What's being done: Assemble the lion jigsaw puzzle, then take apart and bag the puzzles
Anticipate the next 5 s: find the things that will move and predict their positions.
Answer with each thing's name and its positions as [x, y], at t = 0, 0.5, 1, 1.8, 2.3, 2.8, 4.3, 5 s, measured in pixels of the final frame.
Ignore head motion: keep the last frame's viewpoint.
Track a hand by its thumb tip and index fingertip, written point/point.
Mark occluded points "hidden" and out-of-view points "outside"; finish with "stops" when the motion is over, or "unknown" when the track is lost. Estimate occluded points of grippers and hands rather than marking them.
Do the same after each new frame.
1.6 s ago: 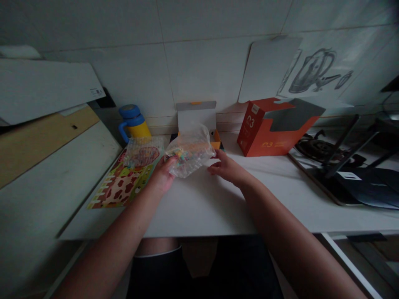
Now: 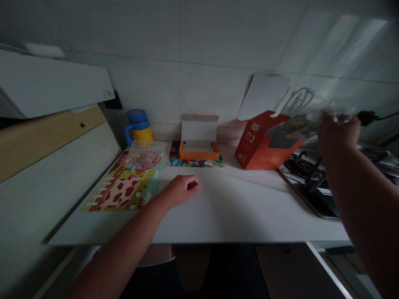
bubble wrap bag with puzzle pieces: [312, 123] [293, 133] [277, 142] stops
left hand: [199, 187]/[197, 190] [199, 187]/[197, 191] [199, 189]/[197, 192] [173, 175]/[166, 170] [173, 173]/[164, 168] [175, 175]/[167, 170] [175, 175]/[167, 170] [176, 167]/[172, 162]

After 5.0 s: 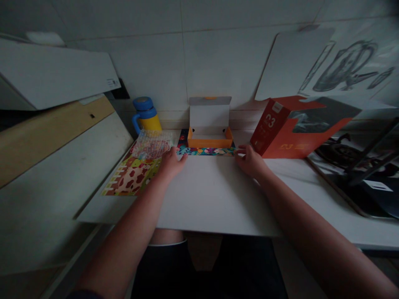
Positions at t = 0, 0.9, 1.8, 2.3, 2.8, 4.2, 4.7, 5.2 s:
small orange box with open lid: [209, 135] [209, 135] [209, 135] [209, 135] [212, 144] [212, 146] [213, 146] [213, 151]
dark forest animal jigsaw puzzle: [207, 149] [208, 149] [209, 150] [209, 152] [210, 158] [209, 161] [209, 162] [209, 167]
left hand: [185, 155]/[180, 150] [180, 149]/[179, 149] [184, 148]/[183, 148] [185, 147]/[182, 150] [182, 151]/[176, 153] [170, 162]/[174, 161] [171, 162]/[174, 163] [171, 163]/[173, 167]

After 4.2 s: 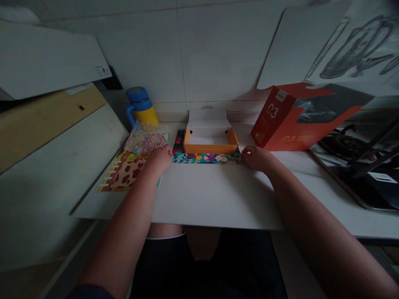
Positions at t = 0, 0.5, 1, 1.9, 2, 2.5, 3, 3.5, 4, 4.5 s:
small orange box with open lid: [211, 139] [211, 139] [211, 144] [211, 153] [212, 152] [211, 145] [211, 124] [209, 125] [206, 124] [206, 124]
left hand: [167, 156]/[171, 156] [168, 156]/[172, 158] [168, 158]/[170, 162] [168, 158]/[170, 164] [168, 157]/[170, 163] [171, 158]/[172, 163] [171, 158]/[173, 162] [171, 159]/[173, 163] [171, 159]/[173, 163] [170, 155]/[172, 158]
right hand: [245, 154]/[242, 156] [246, 154]/[243, 157] [247, 158]/[247, 163] [244, 136]/[239, 147] [238, 134]/[236, 145] [230, 130]/[232, 133] [232, 112]/[232, 115] [229, 113]/[228, 115] [229, 108]/[228, 110] [227, 144]/[226, 143]

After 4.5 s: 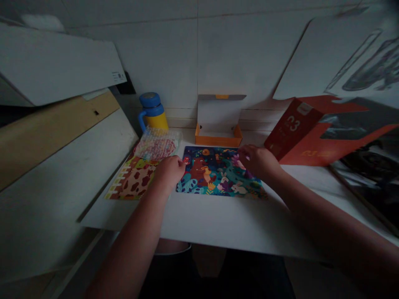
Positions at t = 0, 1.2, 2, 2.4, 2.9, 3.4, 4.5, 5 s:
dark forest animal jigsaw puzzle: [217, 170] [222, 169] [222, 173] [224, 180] [223, 180] [223, 183] stops
left hand: [181, 164]/[182, 166] [177, 161]/[181, 161] [178, 163]/[180, 166] [180, 165]/[181, 169] [192, 163]/[187, 157] [194, 165]/[188, 154] [194, 155]/[189, 155] [195, 154]/[189, 153]
right hand: [241, 154]/[239, 153] [254, 156]/[253, 157] [255, 157]/[254, 160] [254, 159]/[257, 162] [248, 164]/[254, 158] [247, 164]/[254, 157] [254, 155]/[255, 153] [254, 151]/[256, 152]

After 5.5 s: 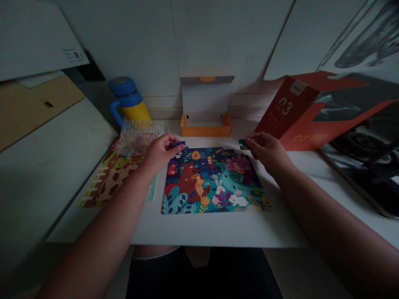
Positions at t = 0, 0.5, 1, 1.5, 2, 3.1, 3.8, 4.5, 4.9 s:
stack of dark blue puzzle pieces: [178, 145] [182, 152] [183, 152] [184, 150] [191, 151] [194, 153] [192, 150] [174, 158] [173, 159]
stack of dark blue and teal puzzle pieces: [245, 144] [232, 152] [234, 154] [235, 153] [222, 150] [218, 152] [223, 148] [248, 155] [247, 155]
left hand: [186, 146]/[179, 144] [191, 157]/[187, 149] [190, 157]/[184, 150] [190, 156]/[186, 146] [197, 156]/[194, 148] [200, 159]/[195, 149] [198, 156]/[192, 147] [179, 166]/[174, 157] [179, 171]/[173, 158]
right hand: [243, 141]/[245, 142] [228, 157]/[231, 149] [227, 159]/[234, 151] [227, 160]/[234, 151] [216, 157]/[218, 149] [213, 156]/[213, 149] [216, 152]/[218, 144] [238, 165]/[238, 155] [239, 168]/[241, 155]

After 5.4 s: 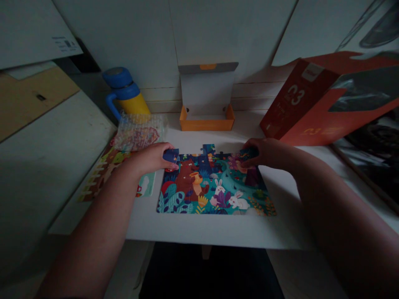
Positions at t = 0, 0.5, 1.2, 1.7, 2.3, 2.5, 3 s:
stack of dark blue puzzle pieces: [171, 154] [172, 151] [172, 149] [181, 152] [187, 152] stops
stack of dark blue and teal puzzle pieces: [249, 154] [249, 151] [248, 149] [249, 149] [238, 153] stops
left hand: [178, 167]/[175, 155] [181, 161]/[174, 153] [183, 156]/[176, 150] [191, 158]/[184, 153] [197, 158]/[189, 152] stops
right hand: [241, 166]/[244, 153] [240, 160]/[242, 152] [236, 158]/[243, 152] [238, 159]/[245, 155] [228, 165]/[231, 154] [227, 165]/[232, 154] [226, 162]/[232, 153]

